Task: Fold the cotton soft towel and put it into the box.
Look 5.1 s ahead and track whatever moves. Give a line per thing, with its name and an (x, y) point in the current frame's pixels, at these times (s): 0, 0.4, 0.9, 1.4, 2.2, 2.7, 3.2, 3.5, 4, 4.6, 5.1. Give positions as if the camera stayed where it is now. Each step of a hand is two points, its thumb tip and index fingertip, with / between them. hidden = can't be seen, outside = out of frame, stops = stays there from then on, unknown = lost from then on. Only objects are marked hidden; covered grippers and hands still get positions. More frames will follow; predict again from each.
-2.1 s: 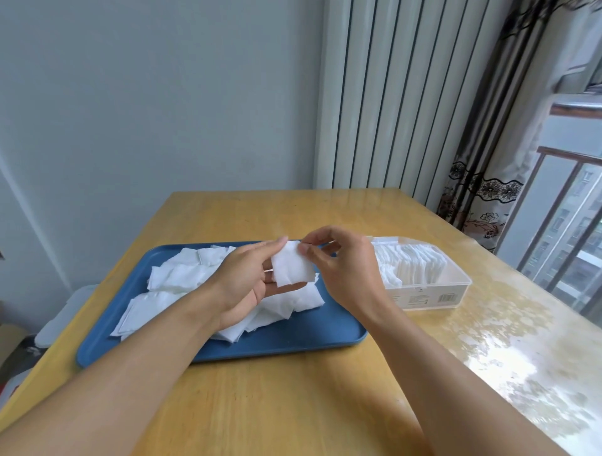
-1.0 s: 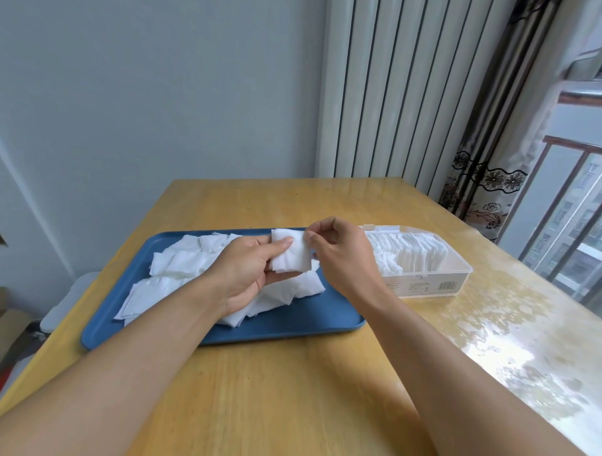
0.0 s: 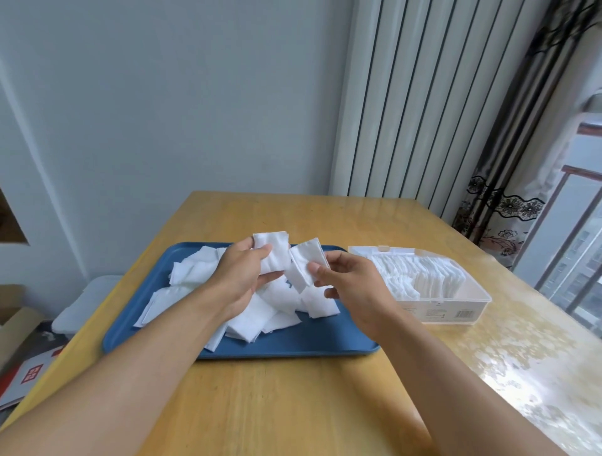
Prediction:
stack of white cotton pads: (273, 251) (287, 253) (284, 251) (285, 256) (274, 261) (276, 260) (284, 260) (289, 260) (306, 260) (292, 263) (267, 266)
white cotton pad: (308, 262) (319, 249) (315, 245) (308, 251) (274, 261) (276, 260) hidden hidden hidden hidden hidden
white cotton pad: (320, 302) (320, 302) (320, 302) (320, 302) (315, 294) (322, 256) (308, 263) (309, 256) (312, 259) (292, 264) (266, 266)
left hand: (268, 249)/(279, 244) (281, 241)/(297, 246) (290, 248)/(299, 243) (285, 252)/(301, 247) (267, 254)/(276, 255) (270, 253)/(279, 252) (288, 251)/(300, 258) (283, 258)/(301, 255) (304, 244)/(320, 257) (289, 255)/(302, 259) (270, 278)/(276, 261)
right hand: (308, 265)/(309, 265) (317, 253)/(320, 254) (318, 247)/(311, 253) (309, 252)/(305, 249) (306, 304)/(313, 278) (331, 261)/(323, 259) (314, 260)/(311, 266) (304, 273)/(304, 262) (301, 263)/(304, 262) (306, 266)/(321, 258) (315, 291)/(318, 283)

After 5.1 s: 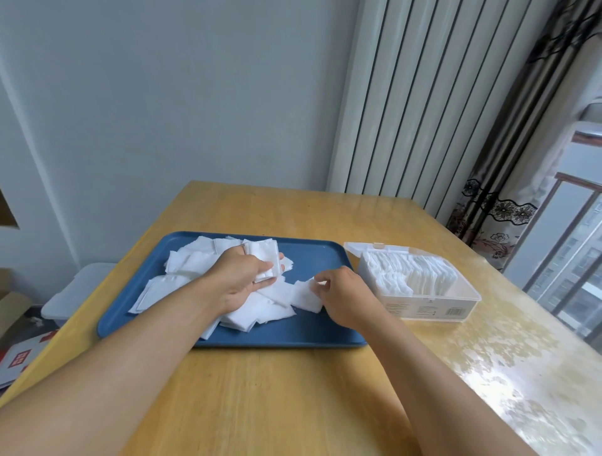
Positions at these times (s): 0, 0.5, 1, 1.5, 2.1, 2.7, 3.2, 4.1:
stack of white cotton pads: (263, 259) (276, 257) (278, 247) (290, 257) (281, 254) (273, 259) (285, 256) (303, 273)
white cotton pad: (263, 259) (277, 257) hidden hidden hidden hidden hidden hidden
white cotton pad: (306, 295) (311, 245) (299, 261) (294, 258) (282, 254) (273, 259) hidden hidden
white cotton pad: hidden (316, 290) (316, 290) (316, 290) (316, 290) (316, 277) (301, 273) (308, 274)
left hand: (266, 270)/(272, 254) (273, 250)/(283, 252) (284, 243)/(299, 247) (282, 262)/(299, 251) (283, 245)/(292, 246) (270, 252)/(277, 252) (285, 255)/(296, 260) (311, 266)/(323, 265)
right hand: (310, 286)/(314, 277) (316, 254)/(316, 252) (295, 262)/(306, 244) (296, 254)/(297, 264) (325, 260)/(317, 254) (306, 293)/(307, 259) (302, 268)/(308, 262) (304, 270)/(313, 249)

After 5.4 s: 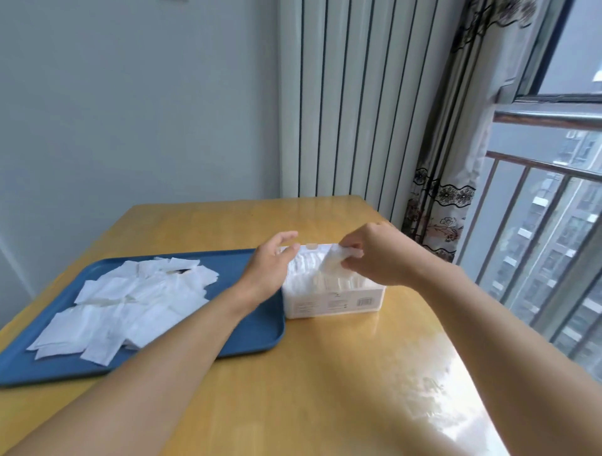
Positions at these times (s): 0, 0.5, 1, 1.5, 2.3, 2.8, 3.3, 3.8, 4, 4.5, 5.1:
stack of white cotton pads: (337, 262) (331, 278) hidden hidden hidden hidden hidden hidden hidden hidden hidden
stack of white cotton pads: hidden hidden hidden hidden (205, 305) (205, 279) (203, 270) (190, 255) (200, 251) (198, 247) (213, 265)
left hand: (297, 244)/(300, 233) (302, 265)/(302, 236) (275, 242)/(277, 214) (157, 255)/(166, 239) (192, 304)/(199, 278) (200, 278)/(203, 271) (195, 265)/(200, 262) (180, 252)/(183, 248) (190, 252)/(195, 249) (188, 249)/(192, 250) (201, 265)/(199, 263)
right hand: (347, 262)/(344, 261) (343, 276)/(350, 271) (340, 276)/(341, 277) (155, 329)/(163, 288) (187, 321)/(202, 279) (208, 279)/(218, 267) (210, 274)/(219, 275) (219, 265)/(230, 256) (203, 271)/(216, 261) (214, 266)/(217, 270) (225, 261)/(219, 259)

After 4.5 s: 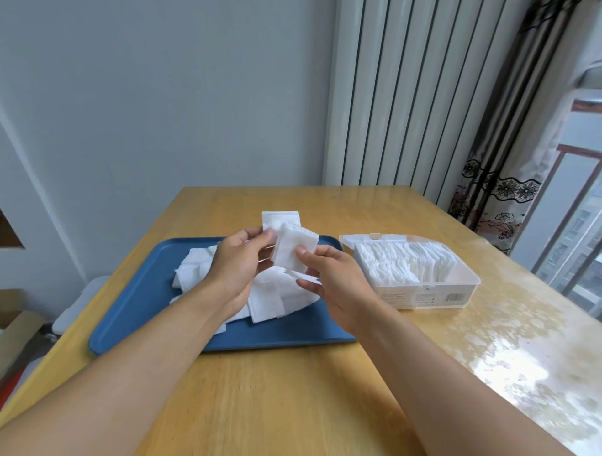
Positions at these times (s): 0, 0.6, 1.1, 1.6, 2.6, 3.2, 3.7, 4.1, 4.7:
stack of white cotton pads: (280, 230) (296, 249) (292, 255) (291, 255) (257, 252) (283, 258) stops
white cotton pad: (266, 300) (266, 300) (266, 300) (266, 300) (265, 263) (280, 263) (279, 265) (284, 262) (283, 258)
left hand: (270, 232)/(274, 233) (285, 248)/(283, 246) (285, 256)/(277, 251) (291, 246)/(282, 251) (252, 220)/(279, 239) (277, 241)/(305, 243) (272, 243)/(301, 241) (273, 238)/(306, 244) (268, 237)/(295, 234)
right hand: (297, 250)/(300, 255) (308, 246)/(300, 243) (305, 249)/(288, 249) (288, 253)/(283, 259) (276, 257)/(287, 260) (280, 258)/(295, 251) (283, 256)/(292, 260) (295, 250)/(301, 248) (295, 249)/(297, 266)

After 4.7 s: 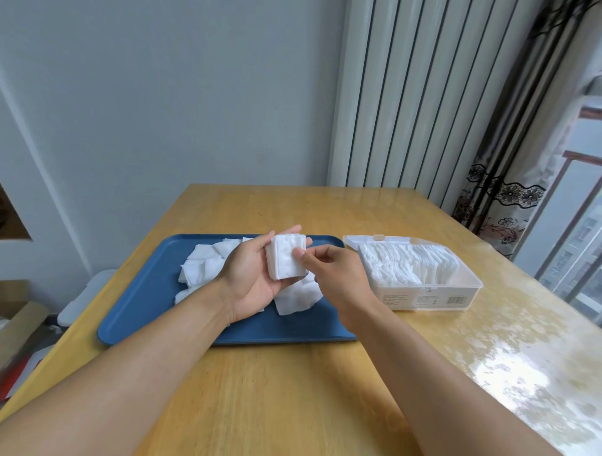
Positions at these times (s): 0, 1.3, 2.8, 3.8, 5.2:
stack of white cotton pads: (287, 256) (245, 247) (266, 244) (264, 258) (288, 280)
white cotton pad: (289, 256) (245, 247) hidden hidden hidden
white cotton pad: (298, 297) (290, 269) (300, 255) (294, 267) (290, 280)
left hand: (273, 235)/(299, 233) (239, 245)/(254, 236) (287, 246)/(290, 236) (296, 241)/(298, 247) (285, 221)/(320, 267)
right hand: (299, 248)/(300, 264) (303, 259)/(307, 258) (305, 243)/(312, 236) (297, 259)/(304, 255) (293, 271)/(292, 254)

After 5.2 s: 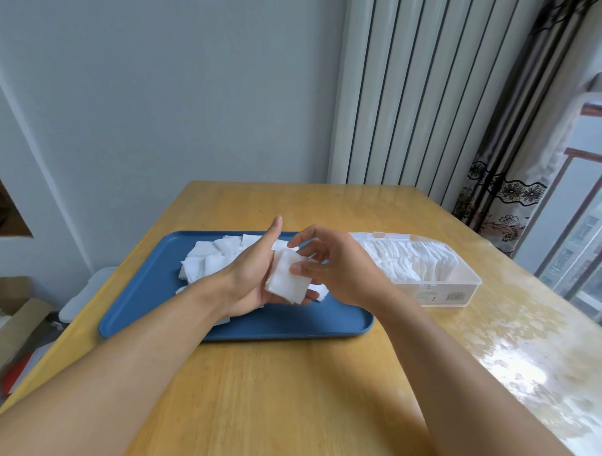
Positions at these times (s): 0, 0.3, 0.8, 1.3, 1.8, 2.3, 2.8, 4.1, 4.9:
stack of white cotton pads: (288, 276) (295, 274) (333, 241) (429, 266) hidden hidden hidden hidden hidden
stack of white cotton pads: hidden hidden hidden (314, 266) (314, 266) (314, 266) (305, 265) (294, 233) (292, 255)
left hand: (285, 217)/(320, 264) (306, 294)/(322, 273) (338, 266)/(337, 233) (415, 296)/(394, 246) (413, 313)/(389, 239) (406, 306)/(378, 229) (269, 279)/(272, 250) (273, 235)/(286, 233) (274, 255)/(284, 257)
right hand: (293, 267)/(292, 250) (293, 260)/(299, 246) (331, 234)/(342, 239) (437, 266)/(436, 257) (430, 262)/(429, 268) (444, 267)/(442, 275) (311, 275)/(312, 260) (294, 235)/(296, 236) (298, 254)/(302, 248)

